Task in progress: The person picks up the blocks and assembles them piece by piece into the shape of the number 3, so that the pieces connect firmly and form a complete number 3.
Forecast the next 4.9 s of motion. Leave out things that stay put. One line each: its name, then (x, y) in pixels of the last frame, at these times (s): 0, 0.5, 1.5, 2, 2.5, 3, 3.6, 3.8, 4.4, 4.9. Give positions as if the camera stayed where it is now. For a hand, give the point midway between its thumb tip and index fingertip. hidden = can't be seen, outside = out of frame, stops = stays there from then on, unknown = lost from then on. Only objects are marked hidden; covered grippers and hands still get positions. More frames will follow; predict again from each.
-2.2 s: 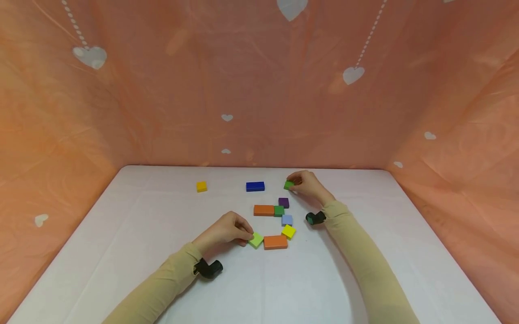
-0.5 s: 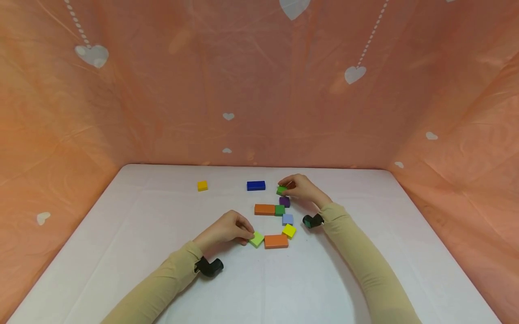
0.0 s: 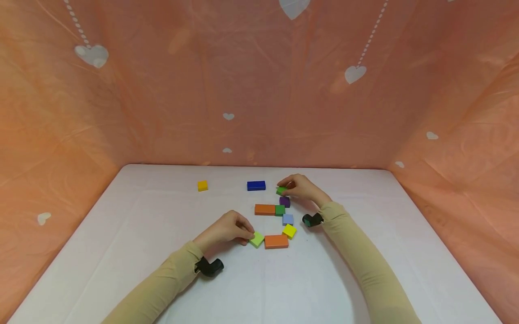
right hand: (276, 191) (277, 189) (277, 190) (278, 190) (278, 184) (275, 180) (261, 178) (258, 180) (251, 184) (251, 185)

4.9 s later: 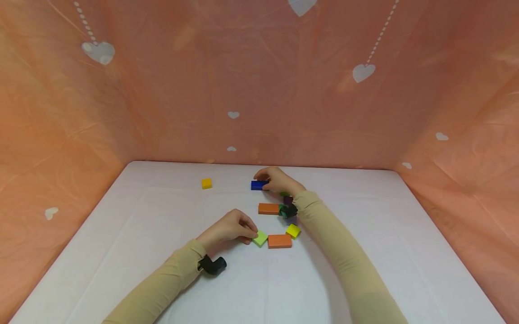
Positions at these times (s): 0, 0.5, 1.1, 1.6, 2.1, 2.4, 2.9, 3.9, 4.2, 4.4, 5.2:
dark blue rectangular block: (259, 184) (262, 186) (269, 186) (271, 186) stops
right hand: (255, 184) (257, 185) (264, 184) (267, 184) (268, 184) (268, 184) (269, 184) (272, 183) stops

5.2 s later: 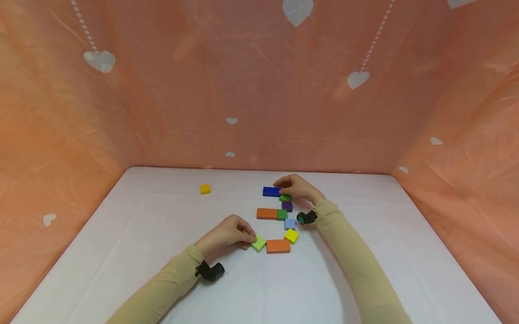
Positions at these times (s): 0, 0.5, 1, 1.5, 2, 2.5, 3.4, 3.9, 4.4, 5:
golden yellow square block: (205, 189) (205, 189) (205, 189) (205, 189) (205, 189) (205, 189) (206, 189) (206, 189) (206, 189) (226, 192)
left hand: (252, 240) (247, 232) (231, 210) (215, 195) (206, 189) (201, 188) (201, 189) (202, 188) (204, 187) (224, 191)

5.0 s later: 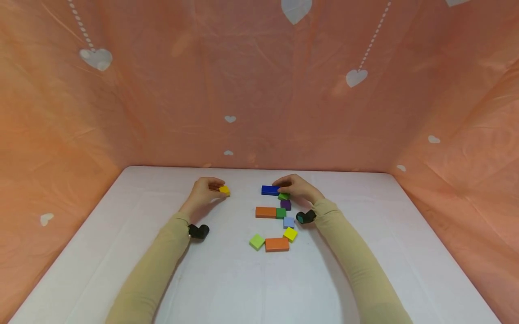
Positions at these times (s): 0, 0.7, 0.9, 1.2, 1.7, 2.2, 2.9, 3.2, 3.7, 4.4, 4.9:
golden yellow square block: (225, 191) (242, 192) (246, 192) (249, 193) (253, 192) stops
left hand: (222, 190) (241, 192) (245, 192) (248, 193) (251, 192) (253, 192) (254, 191) (254, 191) (252, 189) stops

